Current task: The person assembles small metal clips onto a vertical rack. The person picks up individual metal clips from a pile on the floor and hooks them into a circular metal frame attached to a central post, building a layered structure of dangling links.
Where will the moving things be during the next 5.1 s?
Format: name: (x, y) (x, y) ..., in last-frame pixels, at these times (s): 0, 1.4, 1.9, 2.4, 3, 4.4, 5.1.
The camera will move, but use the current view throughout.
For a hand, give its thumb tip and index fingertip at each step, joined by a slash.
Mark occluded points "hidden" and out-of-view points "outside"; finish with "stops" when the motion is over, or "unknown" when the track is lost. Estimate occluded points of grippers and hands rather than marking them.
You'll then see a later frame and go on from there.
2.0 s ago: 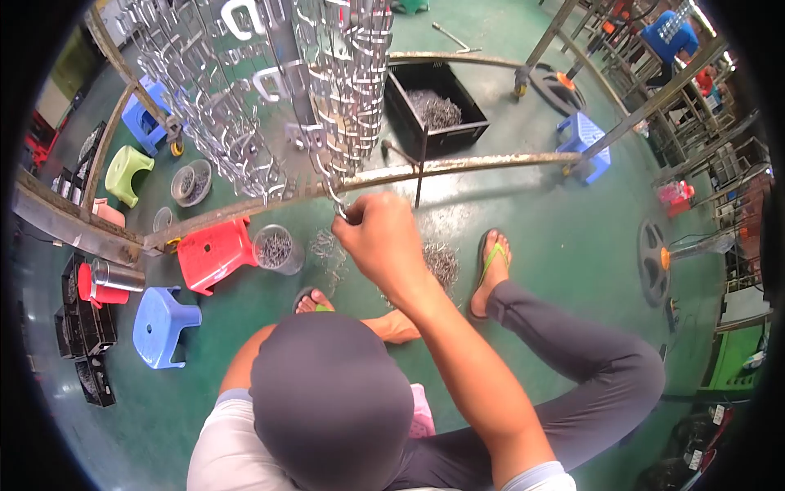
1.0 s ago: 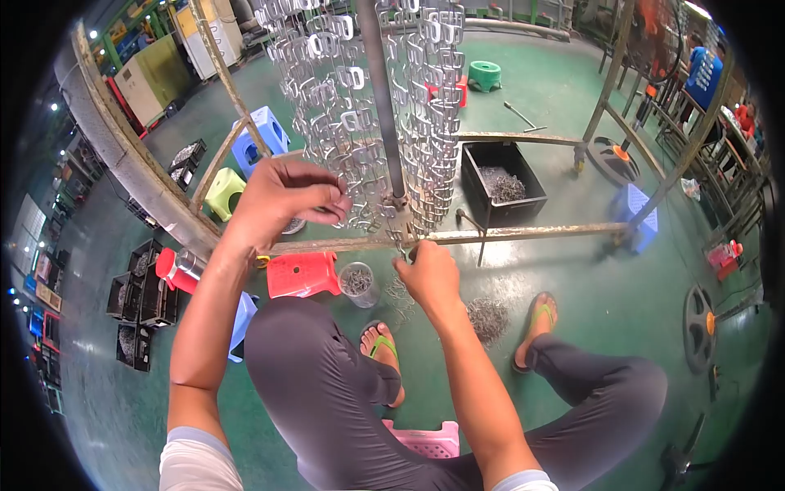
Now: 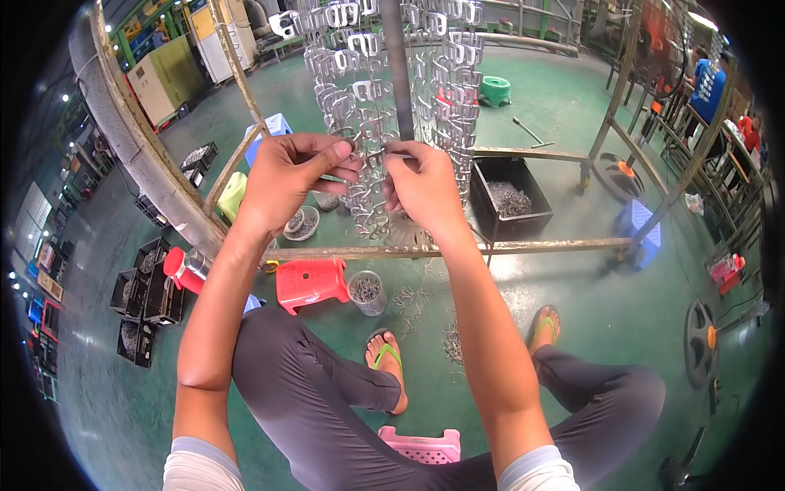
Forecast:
chain of silver buckles: (373, 135) (355, 137) (364, 138) (363, 137) (370, 118) (364, 128) (357, 129)
small wire hook: (358, 150) (353, 81) (359, 88) (364, 87) (366, 81) (371, 69) (358, 68)
left hand: (350, 143)/(348, 151) (344, 81)/(345, 86) (349, 88)/(348, 94) (352, 86)/(352, 88) (356, 82)/(352, 92) (363, 71)/(366, 83) (347, 65)/(350, 75)
right hand: (391, 156)/(386, 149) (360, 167)/(370, 168) (370, 168)/(381, 166) (366, 118)/(378, 116) (380, 101)/(388, 104) (368, 42)/(400, 46) (372, 38)/(405, 56)

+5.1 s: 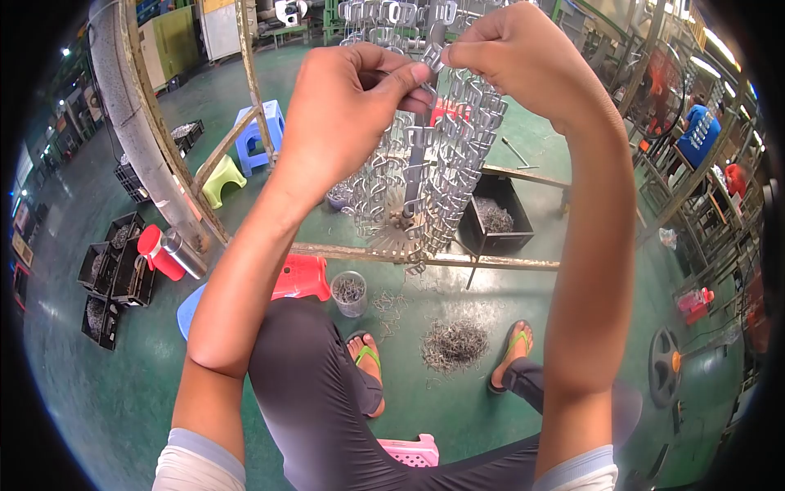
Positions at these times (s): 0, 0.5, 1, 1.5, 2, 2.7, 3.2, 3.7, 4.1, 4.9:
upright metal rack with slotted disc: (417, 145) (417, 145) (417, 145) (417, 145) (417, 145) (417, 145) (417, 145) (417, 145) (394, 223) (402, 223)
chain of silver buckles: (422, 135) (427, 153) (420, 203) (393, 218) (413, 219) (421, 222) (423, 219) (452, 205) (457, 210) (464, 212)
small wire hook: hidden hidden hidden hidden (387, 319) (404, 268) (404, 262) hidden hidden hidden
left hand: (426, 70)/(419, 80) (431, 85)/(419, 91) (435, 86)/(424, 98) (402, 99)/(381, 99) (384, 319)/(386, 316) (404, 275)/(405, 270) (404, 270)/(400, 268) (401, 246)/(408, 251) (416, 242)/(422, 249) (421, 245)/(429, 248)
right hand: (462, 54)/(490, 81) (473, 57)/(483, 75) (427, 287)/(439, 269) (389, 275)/(399, 274) (407, 270)/(413, 268) (410, 265)/(412, 266) (406, 257)/(412, 253) (433, 248)/(435, 253) (433, 254)/(439, 254) (438, 256)/(446, 254)

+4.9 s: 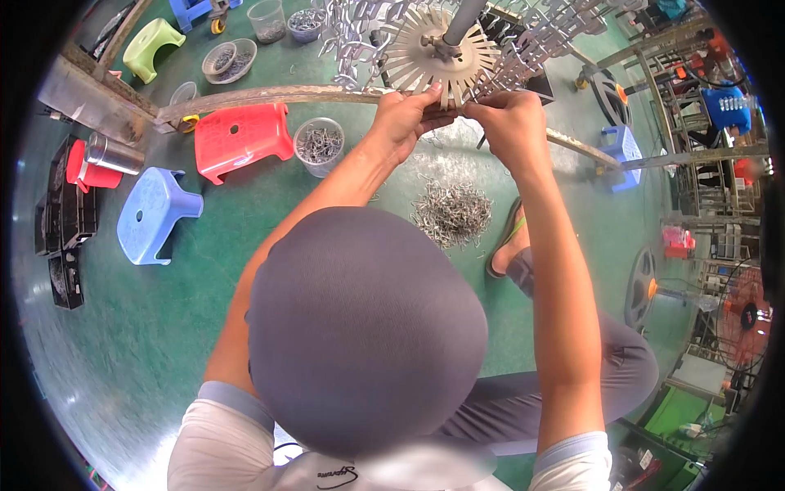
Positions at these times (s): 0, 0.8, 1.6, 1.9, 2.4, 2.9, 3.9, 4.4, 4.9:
upright metal rack with slotted disc: (455, 37) outside outside outside outside outside (445, 30) stops
chain of silver buckles: (521, 52) outside outside outside (594, 11) (594, 11) hidden hidden hidden
chain of silver buckles: hidden hidden hidden hidden outside outside (475, 6) (488, 74) (475, 77)
left hand: (440, 86)/(449, 91) (424, 85)/(435, 93) (432, 85)/(441, 93) (433, 85)/(444, 92) (429, 87)/(443, 98) (416, 98)/(433, 102) (429, 134)/(430, 119) (468, 107)/(462, 95) (462, 101)/(454, 89)
right hand: (471, 106)/(479, 104) (473, 107)/(483, 107) outside/(593, 3) outside (468, 96)/(477, 84) (400, 68)/(418, 59) (441, 148)/(445, 140) (466, 240)/(467, 241) (435, 262)/(438, 259)

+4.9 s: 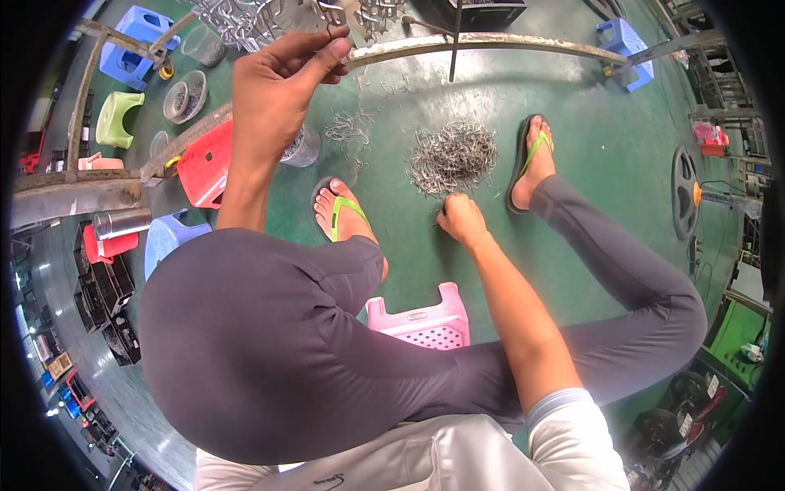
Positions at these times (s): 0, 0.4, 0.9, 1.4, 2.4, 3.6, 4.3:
upright metal rack with slotted disc: (307, 12) (307, 12) (307, 12) (307, 12) (307, 12) outside outside
chain of silver buckles: (331, 15) outside outside outside outside outside outside
small wire hook: hidden hidden (432, 219) (361, 62) (333, 52) hidden hidden
left hand: (349, 44)/(345, 35) (346, 48)/(346, 38) (345, 51)/(345, 40) (344, 47)/(343, 38) (339, 64)/(333, 53) (342, 25)/(357, 31) (336, 30)/(352, 35)
right hand: (446, 214)/(450, 210) (424, 174)/(431, 169) (437, 213)/(444, 207) (368, 74)/(374, 58) (331, 40)/(344, 39) (378, 27)/(393, 22) (371, 33)/(391, 30)

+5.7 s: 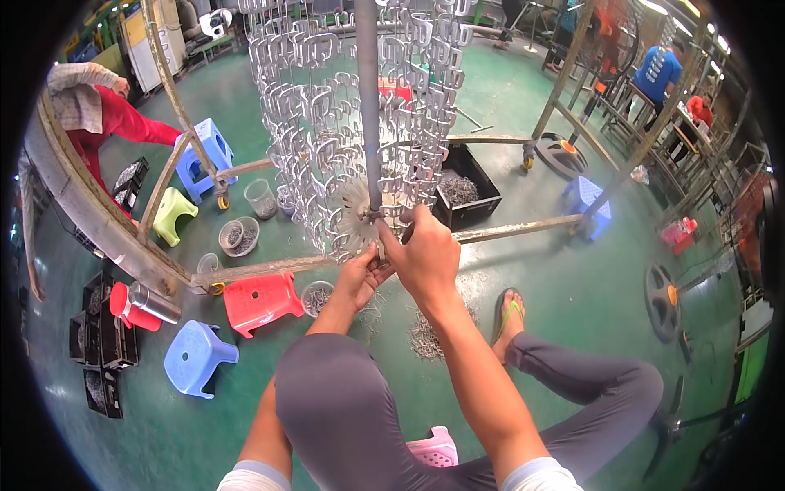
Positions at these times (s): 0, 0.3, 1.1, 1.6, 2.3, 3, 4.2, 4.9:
upright metal rack with slotted disc: (370, 129) (370, 155) (372, 178) (362, 186) stops
chain of silver buckles: (411, 129) (415, 161) hidden hidden hidden hidden hidden hidden
chain of silver buckles: hidden hidden (404, 182) (397, 179) (376, 137) (385, 142) (365, 203) (382, 205)
small wire hook: hidden hidden hidden hidden (390, 293) (402, 314) (383, 291) (389, 289)
left hand: (371, 244)/(382, 245) (370, 245)/(382, 249) (371, 250)/(380, 253) (376, 270)/(386, 271) (391, 290)/(378, 282) (392, 321)/(398, 309) (384, 281)/(376, 283) (386, 294)/(386, 282)
right hand: (383, 223)/(408, 223) (399, 253)/(406, 251) (392, 258)/(398, 262) (395, 271)/(404, 272) (387, 297)/(385, 292) (407, 310)/(391, 310) (388, 288)/(386, 297) (391, 288)/(389, 294)

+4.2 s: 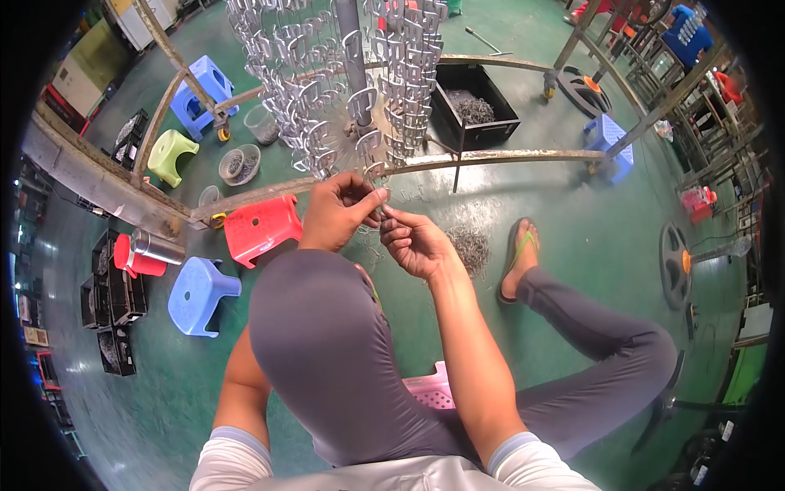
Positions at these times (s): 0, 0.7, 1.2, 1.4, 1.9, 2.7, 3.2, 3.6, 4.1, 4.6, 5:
upright metal rack with slotted disc: (356, 80) (356, 80) (356, 80) (356, 80) (356, 80) (364, 101) (366, 104) (372, 100) (367, 73) (364, 72) (358, 77)
chain of silver buckles: (362, 108) (381, 110) (407, 116) (400, 111) (401, 103) (419, 85) (425, 92) (428, 92) (411, 76) stops
small wire hook: (383, 206) (390, 205) (397, 209) (390, 193) (377, 177) hidden hidden hidden hidden hidden hidden
left hand: (383, 194)/(375, 196) (386, 210)/(387, 197) (394, 217)/(396, 209) (391, 206)/(389, 197) (381, 186)/(377, 178) (373, 145)/(385, 148) (377, 148)/(387, 153) (378, 151)/(389, 158) (371, 155)/(385, 162) (375, 167)/(389, 163) (368, 173)/(384, 165)
right hand: (390, 203)/(387, 214) (392, 204)/(390, 211) (405, 192)/(391, 193) (408, 184)/(401, 190) (378, 171)/(387, 174) (396, 149)/(405, 149) (399, 155)/(410, 156) (399, 160)/(410, 160) (399, 159)/(415, 157) (348, 175)/(364, 155) (348, 177)/(364, 160)

